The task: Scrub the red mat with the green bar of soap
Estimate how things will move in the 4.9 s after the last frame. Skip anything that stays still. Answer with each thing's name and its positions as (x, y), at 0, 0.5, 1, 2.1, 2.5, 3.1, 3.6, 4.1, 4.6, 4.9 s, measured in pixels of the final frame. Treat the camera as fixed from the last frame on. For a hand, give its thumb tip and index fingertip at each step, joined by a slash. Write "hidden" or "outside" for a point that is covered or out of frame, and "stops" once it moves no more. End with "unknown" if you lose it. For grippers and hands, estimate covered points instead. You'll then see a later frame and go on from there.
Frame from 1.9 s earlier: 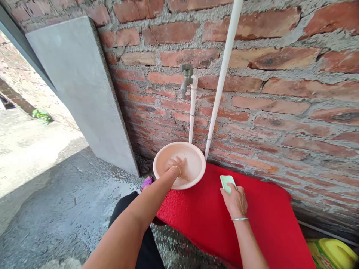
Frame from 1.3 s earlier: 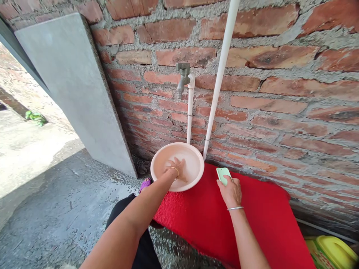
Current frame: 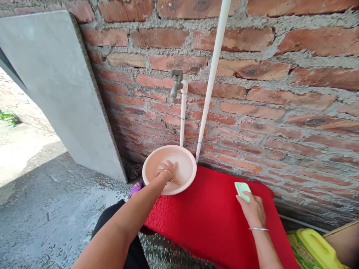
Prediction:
light green soap-shaped scrub brush: (243, 191) (207, 171) (270, 193) (239, 192) (213, 190) (251, 203) (220, 199) (251, 208) (222, 207) (269, 220)
right hand: (237, 194)/(240, 191) (207, 177)/(207, 172) (261, 191)/(268, 193) (233, 197)/(237, 194) (212, 198)/(212, 192) (242, 205)/(247, 203) (218, 207)/(219, 202) (242, 210)/(246, 208) (221, 216)/(222, 209) (265, 223)/(266, 221)

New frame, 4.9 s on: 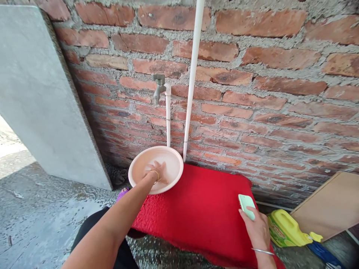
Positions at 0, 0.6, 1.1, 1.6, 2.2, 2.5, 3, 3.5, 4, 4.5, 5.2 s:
light green soap-shaped scrub brush: (247, 206) (191, 213) (240, 219) (215, 224) (236, 228) (258, 230) (177, 217) (171, 209) (188, 193) (190, 186) (243, 197)
right hand: (244, 209)/(246, 208) (192, 224)/(190, 216) (234, 224)/(236, 221) (212, 234)/(213, 226) (234, 237)/(234, 231) (251, 233)/(254, 229) (179, 230)/(176, 222) (174, 221)/(172, 214) (185, 201)/(186, 196) (185, 191)/(188, 188) (238, 200)/(242, 198)

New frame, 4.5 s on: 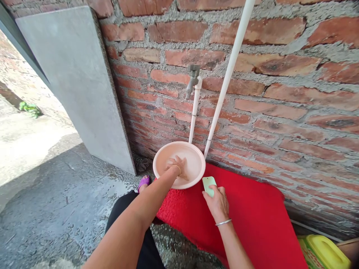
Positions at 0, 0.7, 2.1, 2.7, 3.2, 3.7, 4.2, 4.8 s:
light green soap-shaped scrub brush: (210, 186) (272, 210) (243, 198) (209, 170) (259, 185) (209, 167) (282, 194) (291, 211)
right hand: (204, 191)/(207, 188) (266, 213)/(270, 211) (238, 201)/(242, 200) (204, 176)/(207, 173) (254, 187)/(258, 186) (208, 173)/(209, 168) (277, 195)/(280, 196) (284, 211)/(287, 212)

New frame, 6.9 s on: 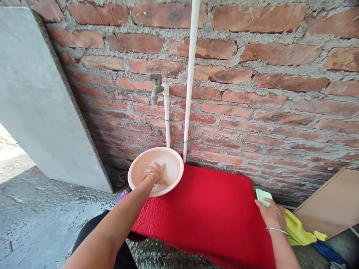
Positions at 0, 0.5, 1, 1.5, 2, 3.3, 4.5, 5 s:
light green soap-shaped scrub brush: (264, 197) (188, 184) (217, 188) (255, 201) (180, 193) (170, 205) (173, 215) (198, 218)
right hand: (256, 197)/(261, 198) (185, 190)/(188, 186) (214, 195)/(216, 189) (249, 202)/(253, 201) (177, 202)/(179, 196) (169, 218)/(170, 209) (171, 228)/(172, 219) (197, 232)/(197, 222)

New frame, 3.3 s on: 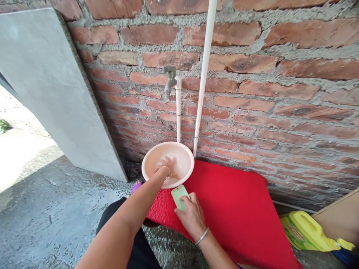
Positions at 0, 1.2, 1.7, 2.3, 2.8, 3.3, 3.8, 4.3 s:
light green soap-shaped scrub brush: (181, 198) (184, 207) (208, 213) (239, 222) (183, 237) outside outside (261, 251)
right hand: (180, 210)/(180, 202) (182, 220)/(183, 211) (207, 225)/(207, 216) (238, 232)/(238, 222) (192, 246)/(182, 237) outside/(256, 266) outside (255, 259)/(251, 243)

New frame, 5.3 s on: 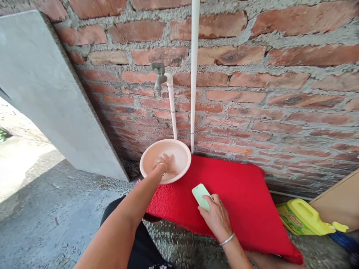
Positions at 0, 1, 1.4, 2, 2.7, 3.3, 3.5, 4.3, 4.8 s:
light green soap-shaped scrub brush: (203, 197) (237, 197) (207, 200) (259, 204) (187, 194) (248, 195) (270, 202) (208, 183) (267, 196)
right hand: (203, 206)/(203, 197) (235, 204)/(237, 198) (208, 210)/(207, 202) (258, 210)/(260, 206) (190, 204)/(189, 199) (246, 200)/(248, 197) (265, 201)/(269, 203) (208, 191)/(208, 186) (261, 195)/(267, 198)

